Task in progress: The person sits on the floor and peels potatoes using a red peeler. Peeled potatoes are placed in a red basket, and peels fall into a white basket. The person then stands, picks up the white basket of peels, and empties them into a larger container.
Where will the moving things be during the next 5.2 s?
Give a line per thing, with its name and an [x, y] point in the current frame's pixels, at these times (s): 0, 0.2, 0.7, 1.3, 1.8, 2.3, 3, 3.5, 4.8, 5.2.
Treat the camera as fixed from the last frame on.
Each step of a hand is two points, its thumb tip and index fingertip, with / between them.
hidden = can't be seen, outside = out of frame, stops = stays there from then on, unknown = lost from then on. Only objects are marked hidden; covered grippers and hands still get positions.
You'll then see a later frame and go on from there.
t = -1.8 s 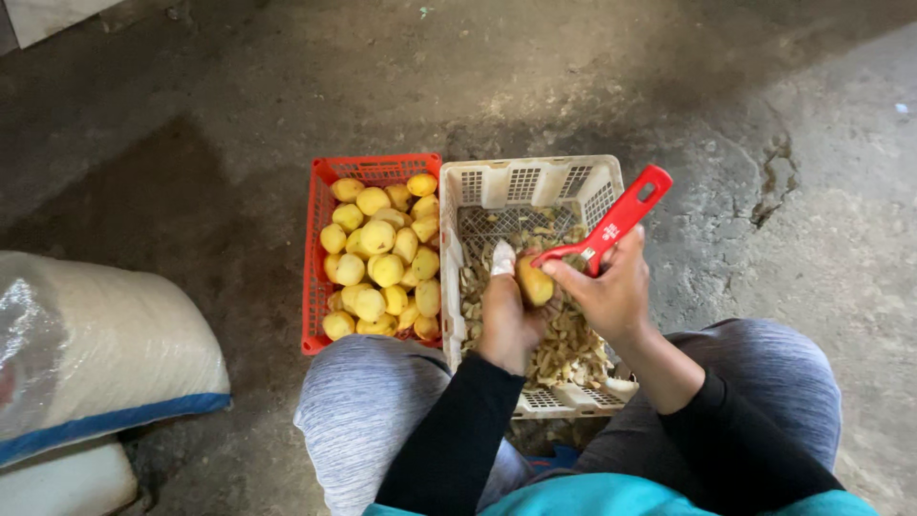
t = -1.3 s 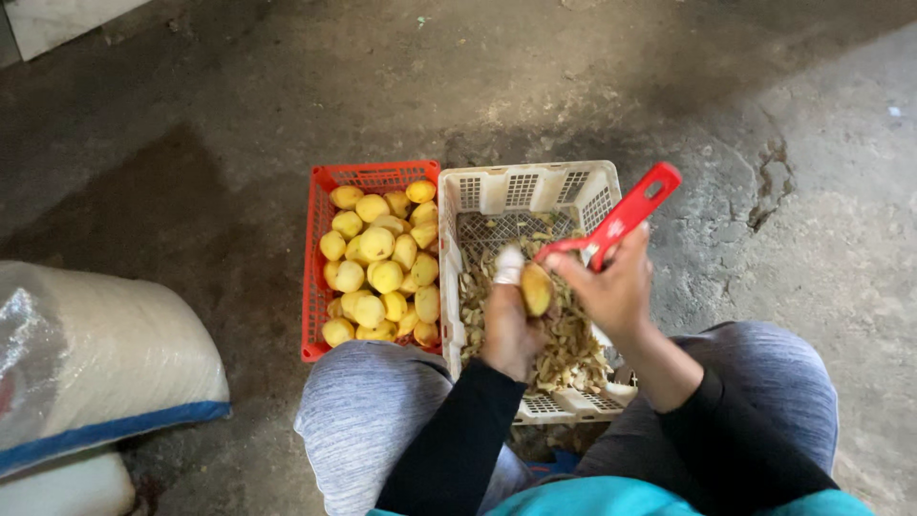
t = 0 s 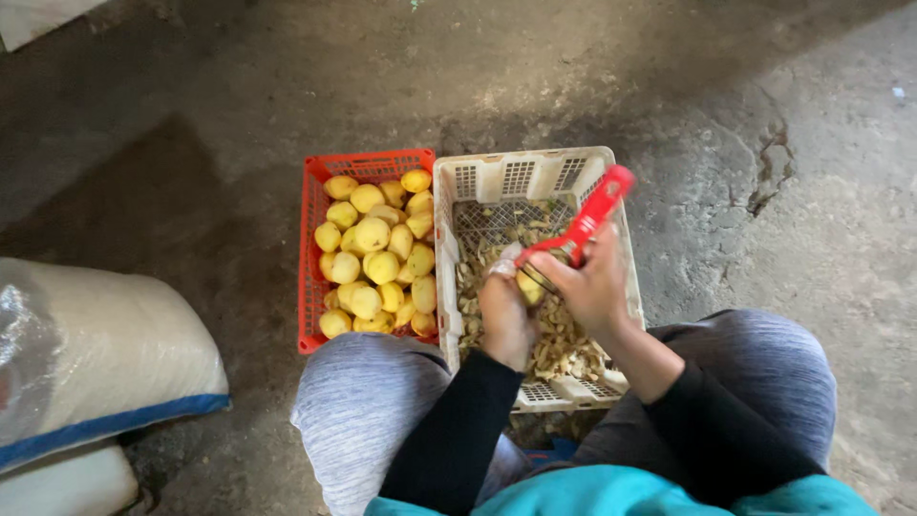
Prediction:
red peeler: [585, 226] [578, 219] [617, 201] [613, 203] [585, 238] [600, 236] [605, 202] [603, 227] [618, 195] [617, 202]
yellow potato: [532, 284] [527, 285] [526, 272] [520, 270] [523, 268] [525, 281] [551, 297] [528, 271] [566, 293] [551, 293]
left hand: [510, 256]/[525, 250] [514, 257]/[521, 254] [491, 238]/[517, 248] [490, 233]/[512, 244] [488, 245]/[523, 252] [498, 242]/[521, 246] [534, 251]/[553, 262] [497, 239]/[527, 244] [522, 246]/[541, 241] [526, 244]/[551, 255]
right hand: [534, 261]/[570, 236] [535, 239]/[573, 219] [564, 222]/[600, 208] [562, 222]/[612, 212] [530, 277]/[568, 243] [543, 268]/[588, 234] [548, 233]/[591, 211] [546, 265]/[592, 223] [553, 223]/[599, 208] [556, 226]/[602, 210]

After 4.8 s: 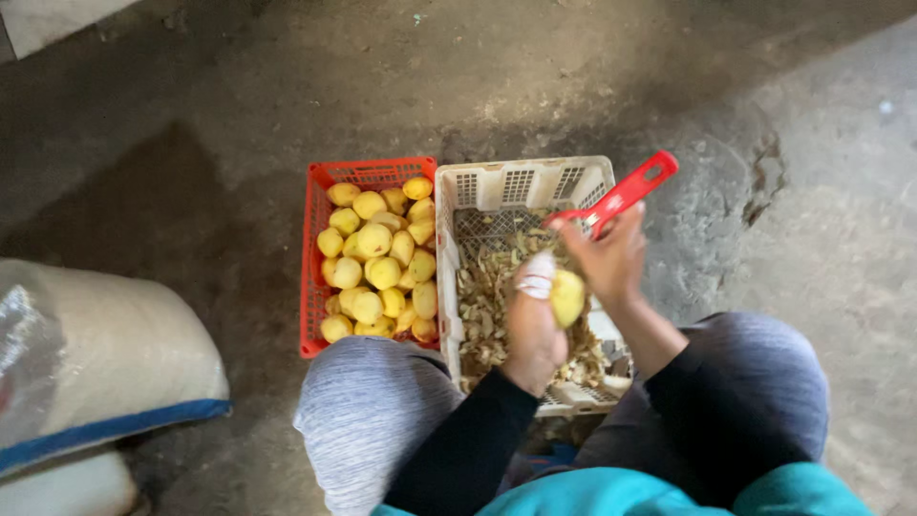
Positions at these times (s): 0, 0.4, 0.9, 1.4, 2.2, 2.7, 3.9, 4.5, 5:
red peeler: [616, 201] [616, 208] [629, 203] [624, 198] [616, 199] [593, 246] [613, 214] [605, 236] [610, 246]
yellow potato: [566, 297] [552, 296] [563, 299] [556, 291] [532, 277] [536, 272] [542, 286] [531, 271] [540, 286]
left hand: [524, 251]/[542, 246] [528, 248]/[552, 259] [518, 254]/[541, 266] [521, 250]/[541, 261] [518, 249]/[516, 244] [503, 248]/[525, 255] [524, 253]/[525, 250] [498, 237]/[528, 248] [520, 249]/[545, 256]
right hand: [553, 227]/[599, 213] [557, 231]/[601, 216] [564, 229]/[611, 214] [569, 220]/[613, 211] [599, 213]/[617, 210] [525, 288]/[551, 258] [554, 249]/[599, 224] [541, 276]/[590, 228] [542, 275]/[597, 228]

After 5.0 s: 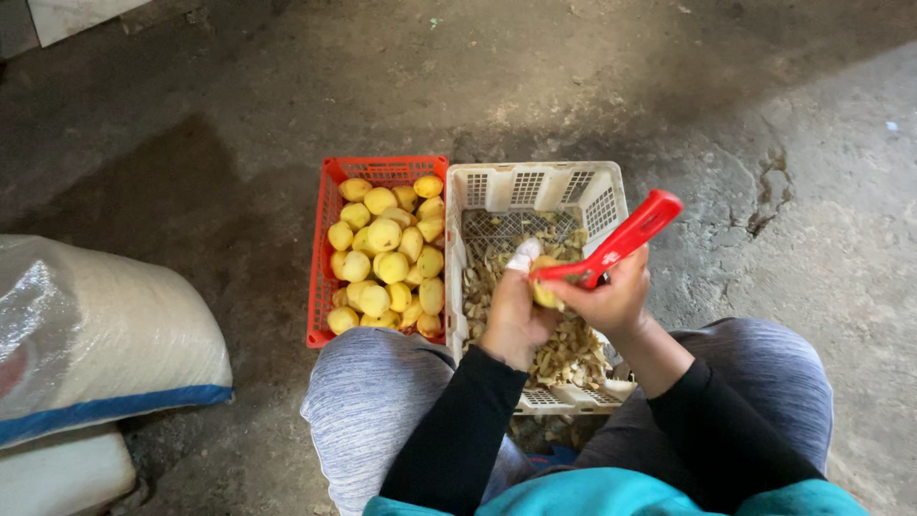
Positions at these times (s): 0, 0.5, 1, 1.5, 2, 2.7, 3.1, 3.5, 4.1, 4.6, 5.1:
red peeler: [619, 245] [612, 251] [613, 245] [603, 240] [609, 236] [606, 238] [625, 231] [608, 223] [628, 209] [618, 222] [624, 220]
yellow potato: [547, 284] [541, 272] [549, 293] [546, 285] [544, 277] [542, 270] [540, 273] [543, 276] [575, 296] [555, 281] [549, 277]
left hand: [530, 247]/[554, 254] [522, 239]/[540, 244] [526, 258]/[545, 253] [523, 257]/[539, 249] [519, 255]/[534, 252] [530, 271]/[548, 253] [498, 244]/[538, 247] [510, 244]/[528, 251] [539, 256]/[555, 257] [580, 298]/[558, 266] [564, 292]/[543, 251]
right hand: [551, 271]/[606, 227] [543, 290]/[593, 245] [544, 272]/[597, 235] [539, 271]/[593, 233] [555, 263]/[601, 237] [544, 267]/[590, 243] [562, 256]/[616, 230] [555, 240]/[600, 222] [570, 225]/[616, 221] [567, 257]/[607, 227] [565, 257]/[608, 224]

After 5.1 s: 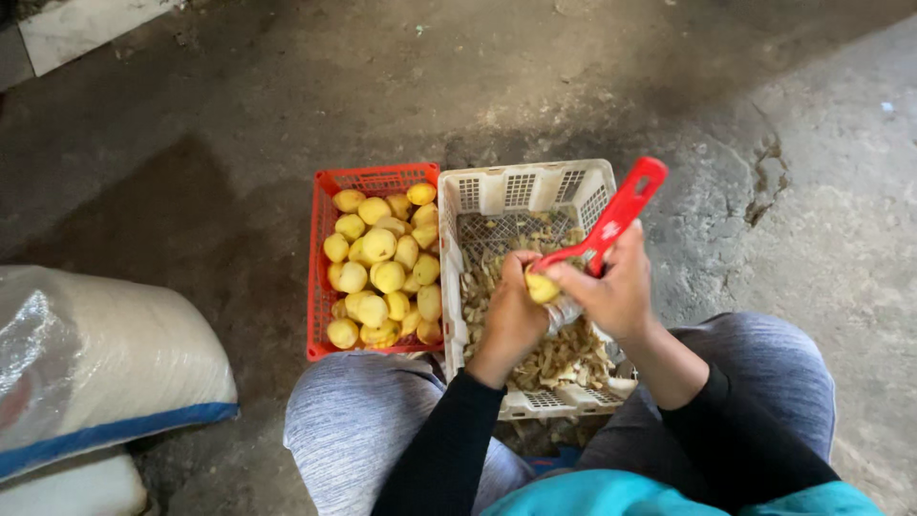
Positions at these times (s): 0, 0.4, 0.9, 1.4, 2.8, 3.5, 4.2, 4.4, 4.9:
red peeler: [613, 224] [627, 192] [592, 223] [515, 299] [393, 273] [429, 290] [460, 266] [468, 263] [504, 250]
yellow potato: [543, 282] [563, 291] [469, 271] hidden hidden hidden hidden hidden hidden
handful of potato peel scraps: hidden hidden hidden hidden hidden hidden [557, 262] [566, 283] [588, 305]
left hand: [559, 297]/[536, 257] [576, 301]/[548, 267] [500, 266]/[454, 254] [527, 298]/[534, 297] [370, 262]/[390, 257] [437, 239]/[454, 237] [467, 238]/[484, 241] [481, 234]/[498, 238] [493, 240]/[510, 247]
right hand: [556, 263]/[598, 228] [570, 220]/[615, 208] [566, 252]/[607, 233] [522, 326]/[522, 313] [513, 398]/[514, 397] [585, 437]/[572, 435] [513, 456]/[496, 447] [555, 420]/[546, 418] [584, 354]/[604, 337]

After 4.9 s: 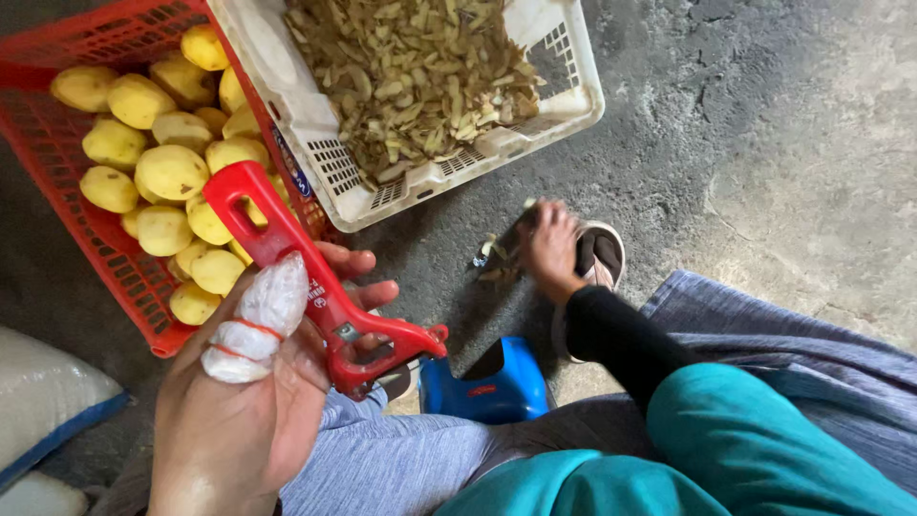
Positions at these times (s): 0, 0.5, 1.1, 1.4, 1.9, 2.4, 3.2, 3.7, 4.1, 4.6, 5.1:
red peeler: [308, 280] [302, 289] [272, 311] [270, 308] [280, 308] [257, 313] [200, 347] [125, 331] [95, 350] outside [110, 119]
white plastic basket: [415, 83] [415, 83] [415, 83] [415, 83] [415, 83] [415, 83] [415, 83] [415, 83] [415, 83] [415, 23] outside
handful of potato peel scraps: [504, 252] [491, 256] [487, 265] [473, 277] [489, 289] [488, 295] [489, 292] hidden hidden hidden hidden
left hand: [268, 281]/[326, 251] [262, 287]/[323, 256] [236, 337]/[291, 277] [235, 329]/[290, 275] [241, 314]/[298, 274] [222, 326]/[279, 280] [143, 367]/[216, 302] [65, 353]/[148, 288] [35, 365]/[118, 304] outside [67, 138]/[80, 126]
right hand: [519, 227]/[542, 200] [488, 295]/[472, 267] [517, 251]/[510, 225] [509, 279]/[487, 247] [519, 274]/[506, 269] [519, 274]/[511, 269] [515, 274]/[528, 242] [520, 269]/[516, 257] [482, 247]/[483, 238] [483, 143]/[486, 138] [478, 160]/[485, 148]

